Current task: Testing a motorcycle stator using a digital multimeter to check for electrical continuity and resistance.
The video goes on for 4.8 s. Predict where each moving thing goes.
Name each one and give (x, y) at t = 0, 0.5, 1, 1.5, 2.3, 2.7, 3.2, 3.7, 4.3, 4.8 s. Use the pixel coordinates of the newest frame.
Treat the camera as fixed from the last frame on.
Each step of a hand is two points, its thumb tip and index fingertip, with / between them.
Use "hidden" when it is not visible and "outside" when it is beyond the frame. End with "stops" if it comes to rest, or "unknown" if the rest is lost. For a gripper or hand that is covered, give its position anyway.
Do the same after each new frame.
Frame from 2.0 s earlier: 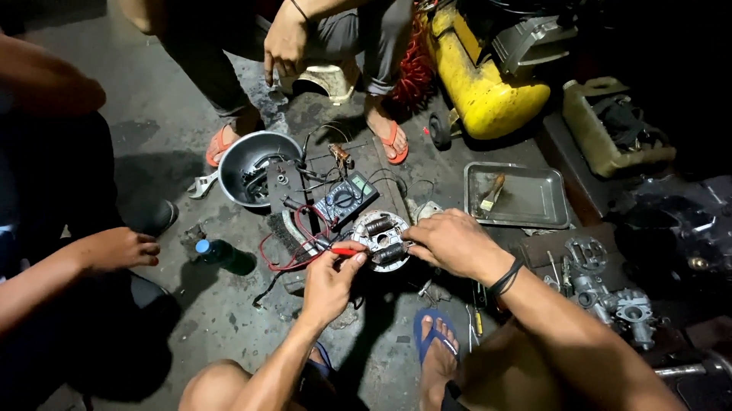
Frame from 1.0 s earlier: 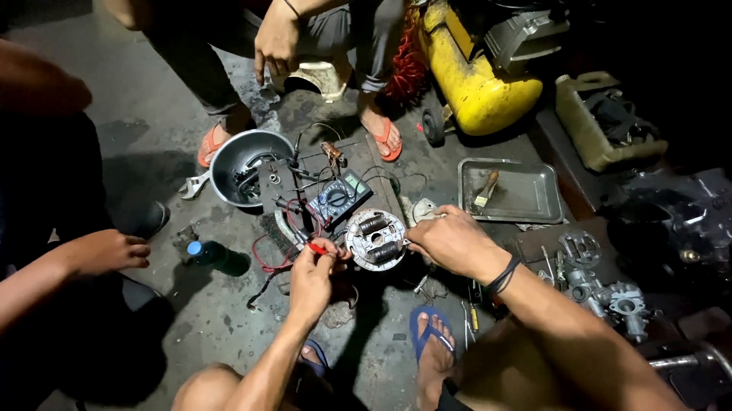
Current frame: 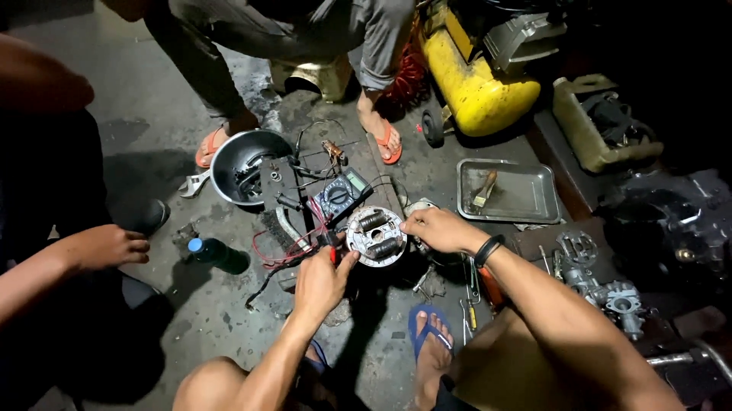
red multimeter probe: (334, 255) (326, 256) (310, 260) (271, 283) (249, 238) (249, 238) (249, 238) (262, 239) (278, 240) hidden
white wire connector with red wires: hidden hidden hidden hidden (285, 166) (285, 166) (310, 174) (308, 190) (289, 196) (281, 187)
left hand: (359, 257)/(343, 270) (352, 259)/(348, 250) (341, 250)/(337, 273) (295, 274)/(309, 272) (282, 272)/(280, 255) (311, 264)/(309, 244) (315, 255)/(310, 238) (309, 246)/(309, 230) (319, 234)/(307, 221) (306, 232)/(309, 212)
right hand: (403, 227)/(406, 232) (405, 226)/(410, 239) (401, 220)/(408, 229) (421, 203)/(413, 206) (427, 193)/(427, 197) (335, 179)/(333, 139) (348, 195)/(340, 167) (346, 212)/(333, 201) (330, 207)/(330, 206) (327, 201)/(329, 197)

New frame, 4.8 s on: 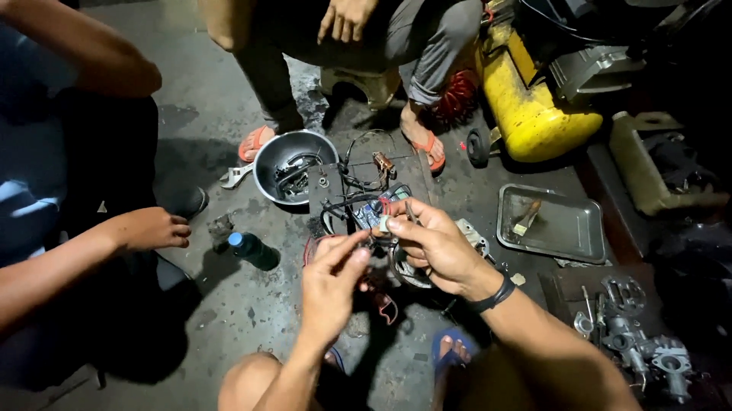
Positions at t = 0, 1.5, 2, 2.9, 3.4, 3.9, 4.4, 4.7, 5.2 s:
white wire connector with red wires: (385, 224) (379, 246) (355, 244) (369, 244) (367, 244) (371, 242) stops
left hand: (365, 253)/(366, 231) (379, 258)/(370, 230) (351, 254)/(346, 234) (355, 258)/(349, 237) (354, 259)/(349, 238) (356, 258)/(349, 236) stops
right hand: (389, 224)/(390, 219) (377, 247)/(379, 230) (491, 184)/(475, 184) (457, 245)/(454, 240) (454, 247)/(451, 242) (451, 249)/(446, 237) (453, 225)/(463, 242) (463, 207)/(458, 229) (463, 230)/(448, 225)

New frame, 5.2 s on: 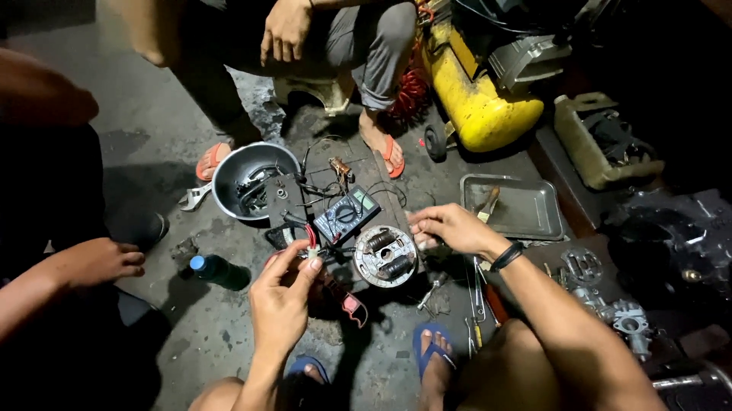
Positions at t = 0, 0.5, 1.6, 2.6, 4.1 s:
black multimeter probe: hidden (427, 236) (430, 260) (431, 269) (421, 269)
white wire connector with red wires: (313, 252) (316, 252) (351, 250) (346, 250) (360, 255)
left hand: (316, 262)/(311, 243) (319, 263)/(312, 242) (352, 264)/(350, 249) (346, 262)/(342, 246) (363, 270)/(362, 252)
right hand: (421, 224)/(408, 221) (432, 240)/(418, 235) (427, 265)/(426, 268) (430, 276)/(423, 268) (417, 276)/(431, 282)

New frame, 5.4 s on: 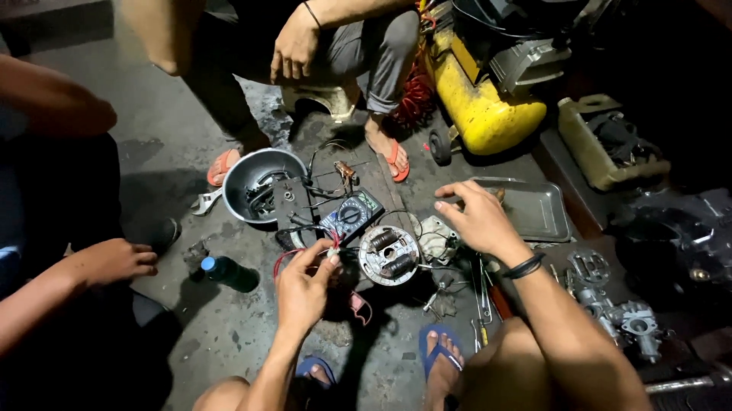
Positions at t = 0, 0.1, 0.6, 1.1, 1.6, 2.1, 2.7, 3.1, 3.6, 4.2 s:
white wire connector with red wires: (333, 252) (329, 252) (328, 249) (327, 250) (327, 250) (328, 250) (337, 249) (312, 256) (308, 260) (302, 255)
left hand: (338, 264)/(335, 249) (330, 261)/(328, 247) (328, 255)/(326, 241) (325, 258)/(324, 242) (326, 259)/(324, 244) (328, 257)/(326, 243) (338, 255)/(335, 238) (311, 263)/(308, 245) (309, 266)/(309, 251) (304, 260)/(301, 244)
right hand: (440, 208)/(437, 197) (443, 209)/(441, 197) (449, 209)/(447, 198) (449, 210)/(444, 198) (450, 210)/(446, 198) (453, 212)/(448, 201) (363, 245)/(349, 225) (312, 264)/(305, 238) (306, 263)/(305, 242) (352, 210)/(354, 210)

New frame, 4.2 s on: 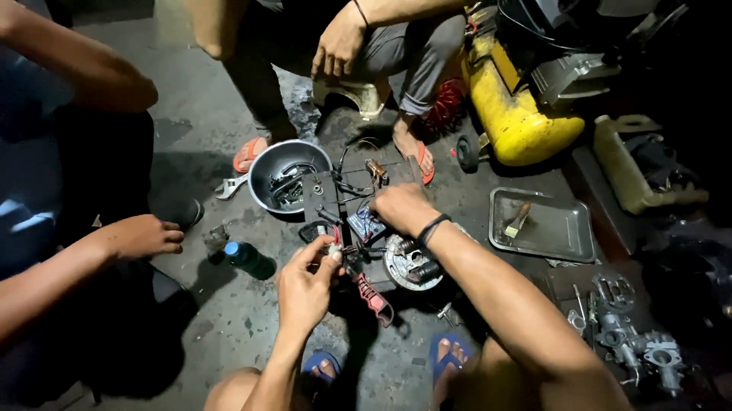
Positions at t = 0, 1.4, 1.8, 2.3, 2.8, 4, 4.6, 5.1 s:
white wire connector with red wires: (335, 250) (329, 247) (331, 245) (336, 245) (335, 247) (338, 257) (355, 245) (353, 245)
left hand: (337, 255)/(334, 239) (328, 250)/(326, 235) (332, 250)/(328, 235) (334, 247)/(332, 234) (335, 250)/(331, 236) (337, 264)/(334, 246) (355, 267)/(346, 259) (349, 264)/(341, 253)
right hand: (382, 209)/(384, 209) (446, 195)/(445, 180) (463, 197)/(460, 184) (467, 196)/(466, 184) (465, 194)/(464, 182) (337, 259)/(335, 247) (356, 235)/(357, 235) (355, 232)/(360, 239)

